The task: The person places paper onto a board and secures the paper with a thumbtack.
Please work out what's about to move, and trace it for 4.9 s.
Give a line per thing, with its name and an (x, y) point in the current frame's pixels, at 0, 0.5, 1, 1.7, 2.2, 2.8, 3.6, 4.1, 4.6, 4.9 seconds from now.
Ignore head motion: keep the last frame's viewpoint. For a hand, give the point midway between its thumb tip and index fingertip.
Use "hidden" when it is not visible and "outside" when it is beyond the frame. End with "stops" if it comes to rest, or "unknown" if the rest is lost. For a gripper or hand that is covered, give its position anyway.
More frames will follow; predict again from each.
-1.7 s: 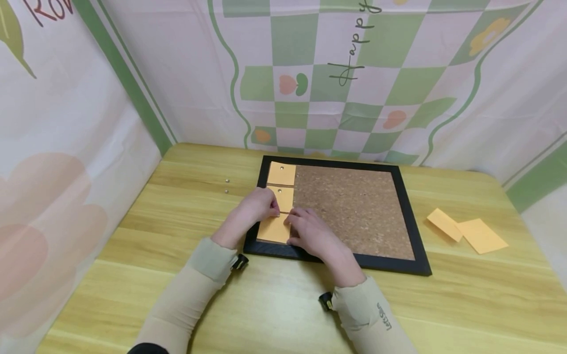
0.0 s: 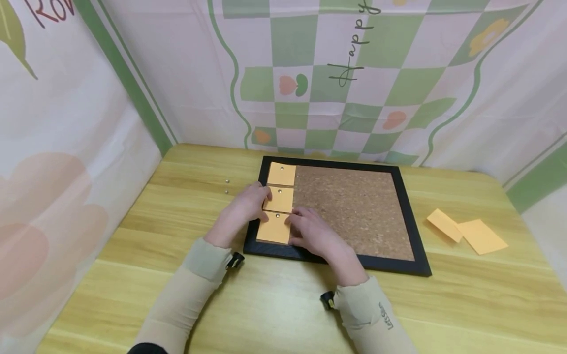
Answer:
orange paper note: (445, 225) (445, 225) (445, 225) (445, 225) (445, 225) (443, 226) (440, 230) (440, 224) (444, 217) (439, 215)
right hand: (299, 234) (307, 229) (333, 225) (398, 210) (438, 206) (461, 215) (460, 220) (464, 214) (465, 206) (459, 202)

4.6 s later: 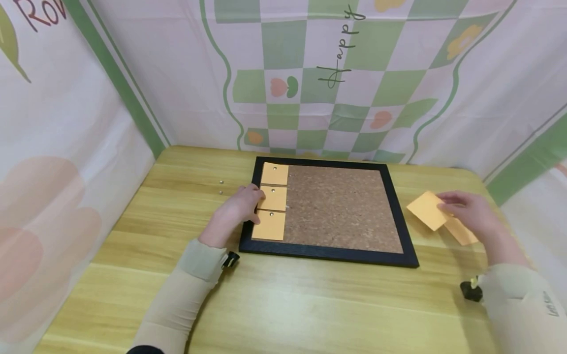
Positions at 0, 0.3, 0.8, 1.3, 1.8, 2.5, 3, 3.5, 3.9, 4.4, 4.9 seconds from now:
orange paper note: (429, 210) (425, 208) (406, 197) (372, 192) (347, 193) (322, 202) (312, 211) (304, 225) (303, 227) stops
right hand: (449, 200) (443, 196) (419, 182) (389, 180) (364, 181) (339, 188) (327, 200) (321, 212) (318, 215) stops

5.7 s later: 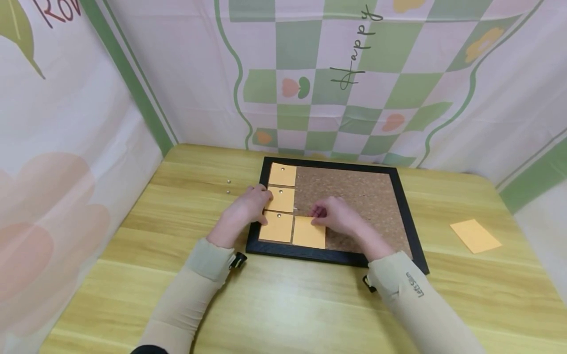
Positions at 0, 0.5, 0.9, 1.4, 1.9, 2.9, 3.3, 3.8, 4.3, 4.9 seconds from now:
right hand: (323, 221) (323, 220) (322, 221) (322, 221) (322, 221) (322, 220) (321, 220) (322, 228) (325, 235) (318, 233)

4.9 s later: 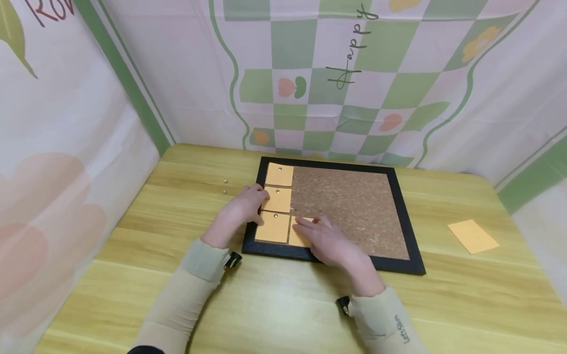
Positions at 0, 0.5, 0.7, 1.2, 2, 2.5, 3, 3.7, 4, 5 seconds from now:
metal thumbtack: (224, 192) (224, 192) (224, 192) (224, 192) (224, 192) (224, 192) (225, 191) (227, 192) (227, 192) (236, 195)
left hand: (279, 211) (279, 211) (279, 209) (270, 195) (246, 183) (238, 191) (237, 192) (238, 194) (238, 192) (248, 196)
right hand: (315, 234) (322, 234) (324, 234) (328, 234) stops

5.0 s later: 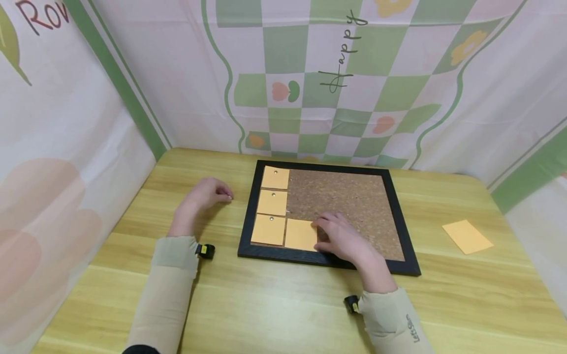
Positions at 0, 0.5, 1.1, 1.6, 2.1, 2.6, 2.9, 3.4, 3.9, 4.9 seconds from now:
metal thumbtack: (231, 199) (234, 200) (238, 199) (240, 196) (253, 192) (272, 202) (281, 209) (293, 221) (301, 225) (304, 224)
left hand: (243, 199) (246, 201) (249, 200) (253, 197) (264, 192) (283, 202) (293, 210) (306, 220) (315, 223) (317, 225)

